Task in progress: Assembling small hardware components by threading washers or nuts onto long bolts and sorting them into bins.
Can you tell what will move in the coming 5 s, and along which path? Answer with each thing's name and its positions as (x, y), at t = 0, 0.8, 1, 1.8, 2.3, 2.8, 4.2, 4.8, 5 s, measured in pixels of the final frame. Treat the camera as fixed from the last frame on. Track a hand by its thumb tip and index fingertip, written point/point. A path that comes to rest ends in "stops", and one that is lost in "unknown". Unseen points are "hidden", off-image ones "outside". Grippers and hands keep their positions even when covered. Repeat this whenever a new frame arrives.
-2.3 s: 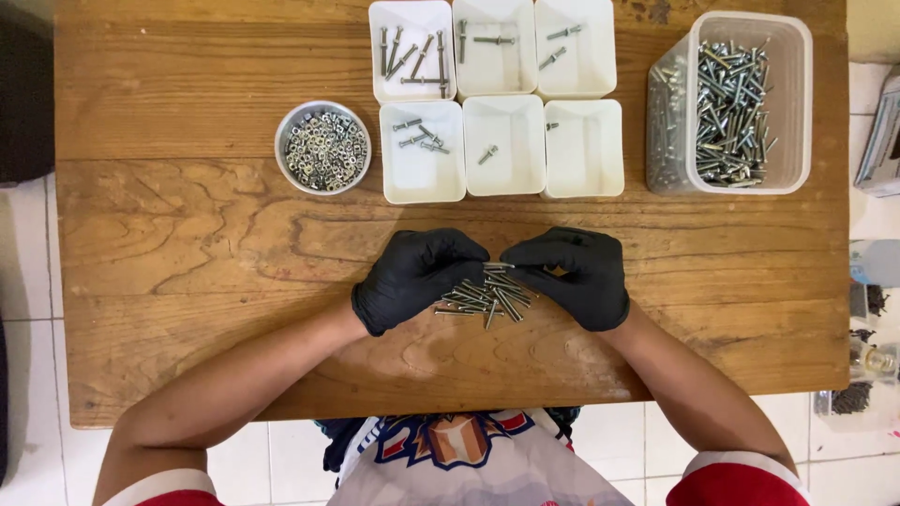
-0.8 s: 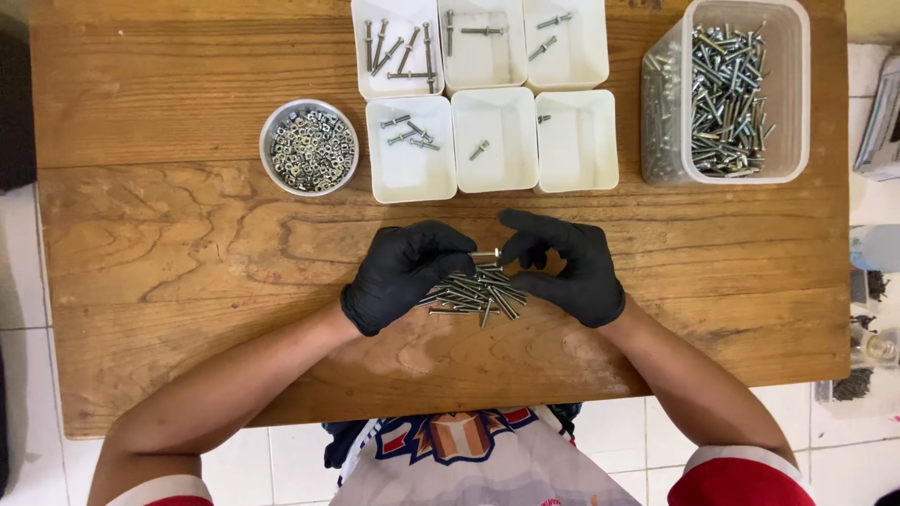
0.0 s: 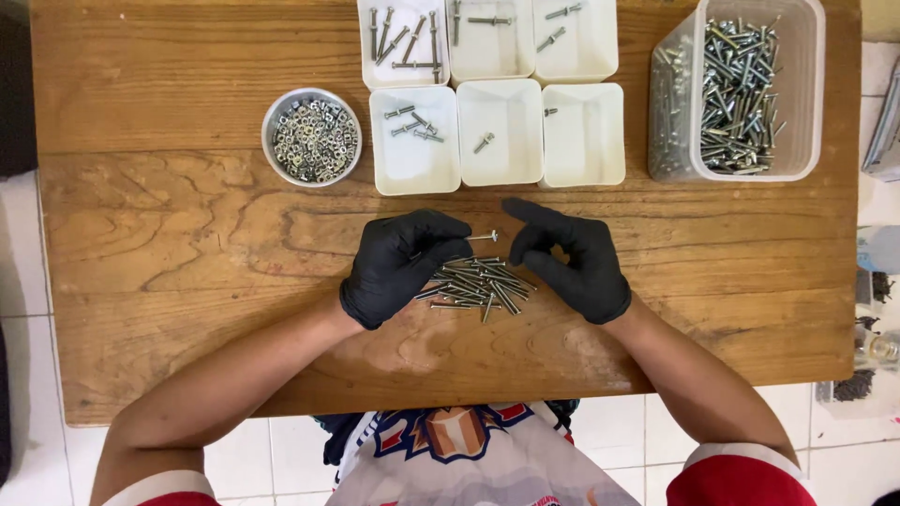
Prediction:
long silver bolt: (480, 238) (493, 258) (486, 252) (493, 258) (496, 260) (493, 261) (495, 269) (498, 270) (490, 269)
small silver nut: (494, 236) (507, 258) (501, 251) (502, 257) (510, 260) (505, 259) (500, 268) stops
left hand: (463, 245)/(469, 239) (473, 256)/(476, 250) (467, 252)/(471, 244) (470, 253)/(474, 246) (471, 262)/(472, 245) (467, 277)/(472, 255) (464, 294)/(472, 256) stops
right hand: (517, 251)/(508, 248) (505, 270)/(509, 248) (506, 275)/(509, 239) (500, 269)/(512, 259) (513, 268)/(512, 243) (511, 293)/(503, 256) (513, 305)/(507, 262) (526, 297)/(507, 260) (534, 286)/(506, 253)

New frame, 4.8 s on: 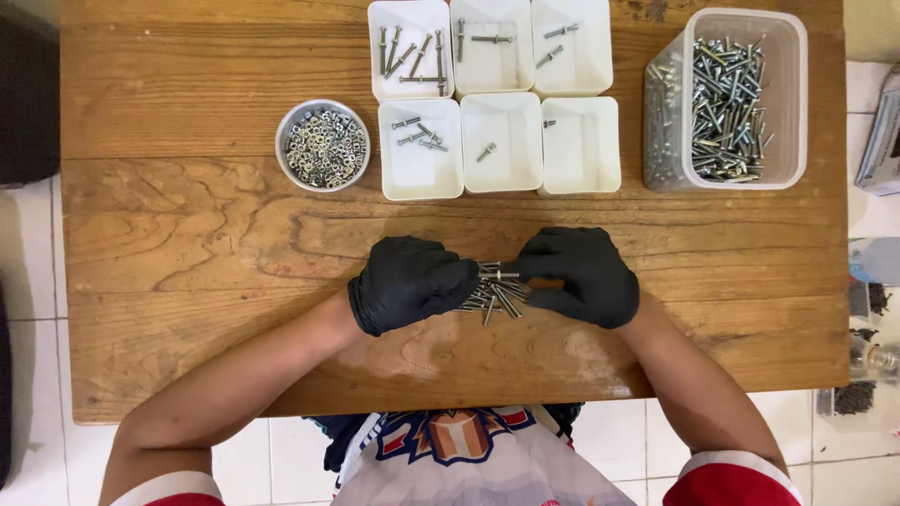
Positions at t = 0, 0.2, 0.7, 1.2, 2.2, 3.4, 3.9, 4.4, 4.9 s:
long silver bolt: (496, 274) (489, 275) (491, 273) (490, 271) (492, 273) (416, 30) stops
left hand: (463, 305)/(474, 264) (464, 305)/(473, 265) (465, 299)/(472, 261) (467, 291)/(474, 267) (463, 296)/(477, 265) (416, 33)/(405, 17) (419, 234)/(424, 223) (442, 262)/(445, 239) (441, 265)/(443, 245)
right hand: (523, 300)/(505, 264) (531, 289)/(504, 257) (519, 293)/(501, 265) (530, 289)/(496, 254) (525, 287)/(507, 267) (523, 261)/(499, 234) (493, 284)/(488, 257) (499, 278)/(502, 249) (478, 269)/(475, 253)

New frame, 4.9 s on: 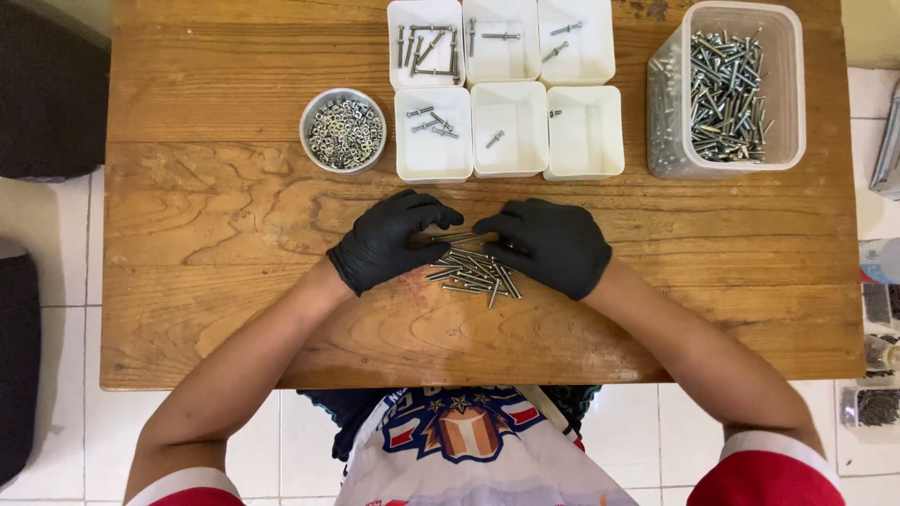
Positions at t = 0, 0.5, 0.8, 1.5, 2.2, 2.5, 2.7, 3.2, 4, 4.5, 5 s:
long silver bolt: (454, 236) (451, 231) (449, 227) (445, 219) (410, 191) (422, 197) (425, 202) (422, 197) (427, 193) (434, 201) (433, 206)
long bolt with nut: (436, 72) (436, 72) (436, 72) (436, 72) (436, 72) (436, 72) (437, 89) (438, 133) (441, 203) (420, 65) (451, 56)
left hand: (451, 241)/(452, 222) (444, 238)/(443, 216) (442, 235)/(447, 215) (445, 230)/(443, 221) (420, 196)/(415, 188) (421, 199)/(419, 194) (426, 205)/(427, 201) (423, 196)/(420, 191) (425, 198)/(422, 196) (423, 207)/(429, 206) (421, 206)/(420, 197)
right hand: (486, 245)/(484, 230) (460, 250)/(476, 231) (468, 247)/(480, 232) (453, 235)/(461, 222) (445, 231)/(439, 211) (432, 131)/(427, 116) (419, 58)/(407, 43) (423, 63)/(401, 51) (446, 196)/(445, 181) (418, 39)/(404, 28) (346, 130)/(349, 122)

